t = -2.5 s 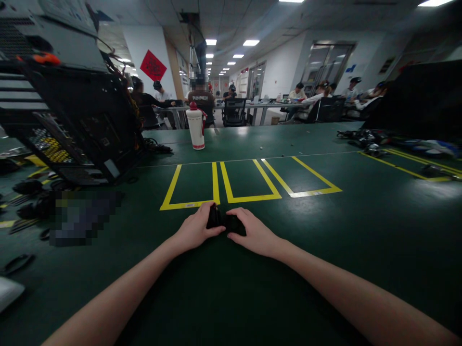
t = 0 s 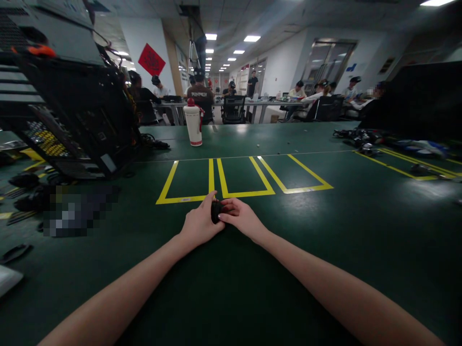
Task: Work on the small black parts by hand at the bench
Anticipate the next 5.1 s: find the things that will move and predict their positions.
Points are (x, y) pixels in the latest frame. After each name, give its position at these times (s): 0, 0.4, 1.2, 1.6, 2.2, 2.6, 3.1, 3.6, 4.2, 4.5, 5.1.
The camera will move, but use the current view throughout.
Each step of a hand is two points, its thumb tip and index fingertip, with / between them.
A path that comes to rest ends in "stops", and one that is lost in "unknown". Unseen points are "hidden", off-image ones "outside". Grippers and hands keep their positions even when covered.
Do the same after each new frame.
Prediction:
black computer mouse: (216, 211) (219, 221) (219, 219) (216, 218) stops
left hand: (222, 219)/(218, 195) (225, 229)/(224, 203) (221, 229)/(226, 198) (220, 229)/(224, 201) stops

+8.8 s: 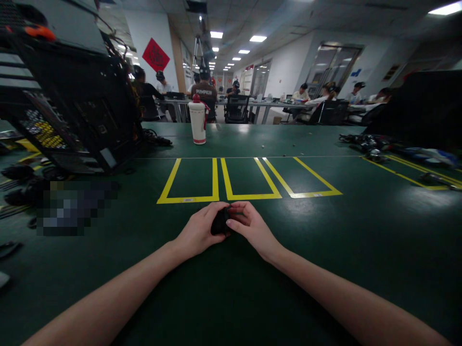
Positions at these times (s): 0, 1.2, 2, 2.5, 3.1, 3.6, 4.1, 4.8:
right hand: (231, 221)/(231, 207) (229, 226)/(229, 209) (231, 225)/(229, 213) (230, 220)/(225, 214) (230, 222)/(226, 211) stops

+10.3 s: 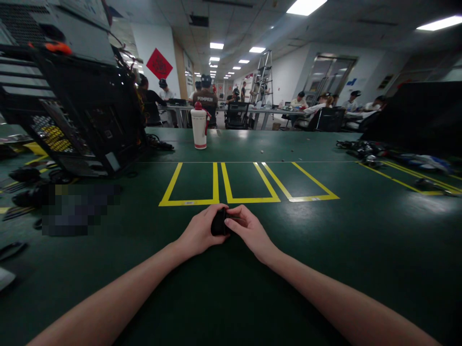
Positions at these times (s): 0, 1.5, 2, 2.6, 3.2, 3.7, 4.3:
right hand: (230, 221)/(227, 215) (229, 225)/(228, 216) (229, 223)/(227, 214) (229, 221)/(225, 213) (229, 223)/(226, 211) (229, 222)/(229, 216) (231, 232)/(229, 215)

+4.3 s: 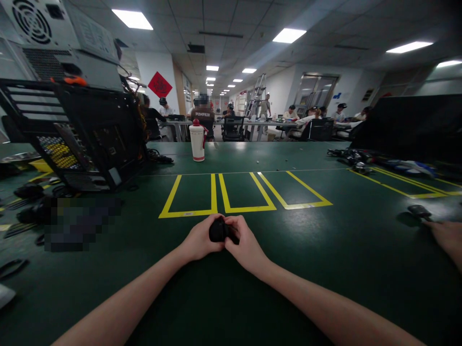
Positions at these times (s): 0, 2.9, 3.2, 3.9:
black computer mouse: hidden hidden outside (222, 221)
right hand: (229, 240)/(226, 224) outside outside (229, 224)/(227, 216)

